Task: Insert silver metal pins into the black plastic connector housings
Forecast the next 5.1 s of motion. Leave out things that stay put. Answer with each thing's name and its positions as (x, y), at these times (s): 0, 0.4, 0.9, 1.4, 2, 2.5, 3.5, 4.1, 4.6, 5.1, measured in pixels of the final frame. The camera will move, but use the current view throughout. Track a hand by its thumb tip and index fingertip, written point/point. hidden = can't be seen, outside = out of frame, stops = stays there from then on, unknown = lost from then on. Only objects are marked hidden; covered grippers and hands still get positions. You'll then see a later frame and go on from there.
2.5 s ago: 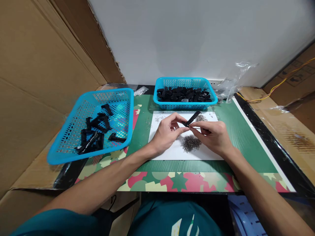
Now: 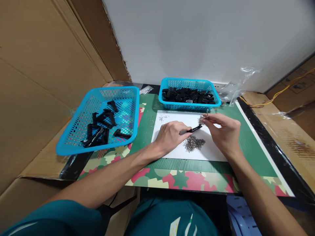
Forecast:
black plastic connector housing: (192, 130) (192, 131) (190, 133) (189, 133) (191, 123) (192, 83) hidden hidden hidden hidden
black plastic connector housing: (113, 106) (113, 106) (113, 106) (113, 106) (113, 106) (113, 106) hidden hidden hidden (98, 98)
thin metal pick tool: (207, 115) (201, 116) (199, 119) (197, 120) (222, 108) hidden hidden hidden hidden hidden
left hand: (190, 134)/(191, 129) (190, 134)/(190, 134) (190, 134)/(190, 135) (190, 134)/(191, 134) (189, 127)/(188, 123) (198, 85)/(197, 83) (132, 79)/(136, 79) (112, 103)/(108, 97) (113, 105)/(102, 103) (113, 109)/(107, 107)
right hand: (203, 119)/(202, 118) (192, 121)/(197, 123) (189, 123)/(195, 126) (189, 124)/(195, 128) (216, 109)/(216, 112) (219, 109)/(215, 112) (227, 112)/(222, 108) (231, 111)/(227, 107) (197, 135)/(193, 133) (196, 135)/(191, 134)

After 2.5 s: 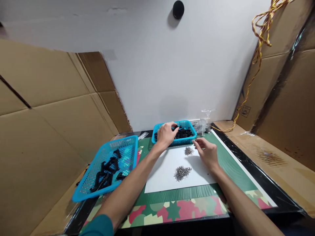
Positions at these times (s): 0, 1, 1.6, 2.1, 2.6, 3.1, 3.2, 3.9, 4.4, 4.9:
black plastic connector housing: (118, 153) hidden hidden hidden (117, 150) (138, 135) (153, 139) (177, 149) (174, 151) (169, 149)
left hand: (178, 128)/(178, 126) (137, 133)/(140, 132) (123, 152)/(120, 148) (124, 153)/(116, 153) (124, 155)/(120, 155) (145, 135)/(140, 137) (158, 139)/(154, 141) (180, 158)/(182, 158) (181, 157)/(182, 158) (178, 152)/(177, 156)
right hand: (193, 141)/(194, 143) (199, 141)/(198, 139) (203, 140)/(200, 138) (187, 165)/(184, 164) (187, 165)/(183, 165) (187, 165)/(184, 165) (187, 164)/(185, 164) (184, 159)/(185, 161) (181, 156)/(184, 158) (178, 155)/(176, 155)

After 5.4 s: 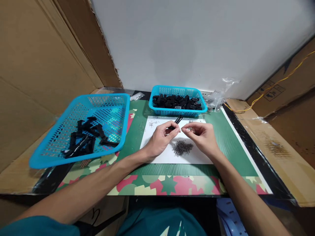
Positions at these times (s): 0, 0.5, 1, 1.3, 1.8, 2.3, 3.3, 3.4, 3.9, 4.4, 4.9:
black plastic connector housing: (176, 123) (180, 125) (180, 127) (179, 128) (179, 129) (180, 130) (180, 134) (182, 135) (179, 135) (178, 134) (175, 121)
thin metal pick tool: hidden hidden hidden hidden hidden hidden hidden hidden (184, 125) (184, 125) (195, 117)
left hand: (182, 129)/(180, 132) (182, 134)/(179, 125) (182, 136)/(174, 130) (183, 137)/(173, 132) (177, 136)/(174, 133) (177, 138)/(174, 134) (180, 136)/(178, 133) (180, 137)/(178, 134) (178, 138)/(179, 133) (178, 138)/(177, 136) (174, 123)/(170, 124)
right hand: (182, 130)/(182, 132) (187, 128)/(188, 131) (184, 136)/(181, 137) (184, 137)/(181, 139) (184, 136)/(180, 139) (185, 136)/(180, 139) (187, 131)/(181, 131) (189, 130)/(184, 129) (181, 125)/(184, 131) (179, 128)/(180, 132) (194, 120)/(191, 127)

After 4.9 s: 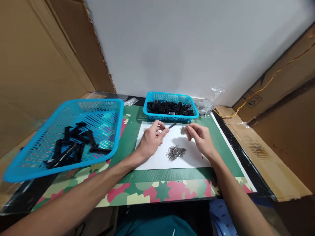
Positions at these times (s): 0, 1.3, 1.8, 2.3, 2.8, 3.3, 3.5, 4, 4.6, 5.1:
black plastic connector housing: (170, 127) (171, 128) (172, 129) (172, 129) (172, 129) (172, 129) (171, 129) (176, 125) (175, 123) (173, 121)
left hand: (169, 128)/(166, 129) (173, 133)/(176, 133) (173, 136)/(178, 136) (172, 135)/(177, 136) (172, 136)/(177, 137) (172, 136)/(176, 137) (170, 136)/(175, 136) (182, 130)/(181, 133) (177, 128)/(178, 133) (178, 129)/(177, 130)
right hand: (188, 126)/(185, 132) (181, 143)/(180, 145) (183, 135)/(184, 138) (190, 130)/(190, 131) (191, 135)/(191, 137) (191, 130)/(194, 135) (187, 129)/(191, 134) (180, 129)/(181, 133) (181, 131)/(179, 131) (180, 129)/(178, 133)

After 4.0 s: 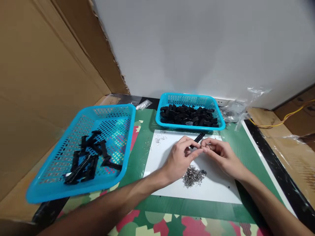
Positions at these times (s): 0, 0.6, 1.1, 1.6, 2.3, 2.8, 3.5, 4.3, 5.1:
black plastic connector housing: (196, 140) (195, 137) (193, 134) (194, 135) (194, 136) (199, 143) (202, 158) (203, 160) (201, 161)
thin metal pick tool: hidden hidden hidden hidden hidden (217, 138) (217, 149) (215, 156) (218, 143)
left hand: (204, 149)/(202, 150) (198, 144)/(198, 150) (199, 147)/(197, 146) (199, 144)/(196, 148) (197, 145)/(195, 149) (200, 150)/(198, 141) (207, 167)/(206, 158) (208, 168)/(208, 158) (205, 169)/(208, 165)
right hand: (202, 149)/(203, 151) (203, 149)/(200, 148) (202, 148)/(199, 151) (199, 148)/(196, 151) (201, 148)/(198, 151) (211, 141)/(210, 147) (212, 156)/(217, 162) (211, 157)/(216, 164) (211, 146)/(213, 151)

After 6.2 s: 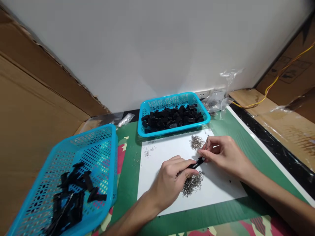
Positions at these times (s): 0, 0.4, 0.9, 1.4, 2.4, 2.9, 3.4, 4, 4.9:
black plastic connector housing: (195, 165) (163, 128) hidden hidden hidden hidden hidden hidden hidden
black plastic connector housing: hidden hidden hidden hidden hidden hidden (82, 177) (86, 161) (186, 160)
thin metal pick tool: (206, 144) (215, 133) (213, 133) (211, 139) hidden hidden hidden hidden hidden
left hand: (196, 168)/(200, 164) (171, 132)/(170, 123) (162, 107)/(158, 111) (150, 116)/(149, 112) unknown
right hand: (198, 150)/(205, 157) (208, 138)/(210, 144) (205, 141)/(208, 146) (206, 148)/(207, 149) (195, 169)/(192, 170) (198, 165)/(200, 169) (200, 165)/(200, 170) (198, 166)/(198, 169) (194, 162)/(196, 165)

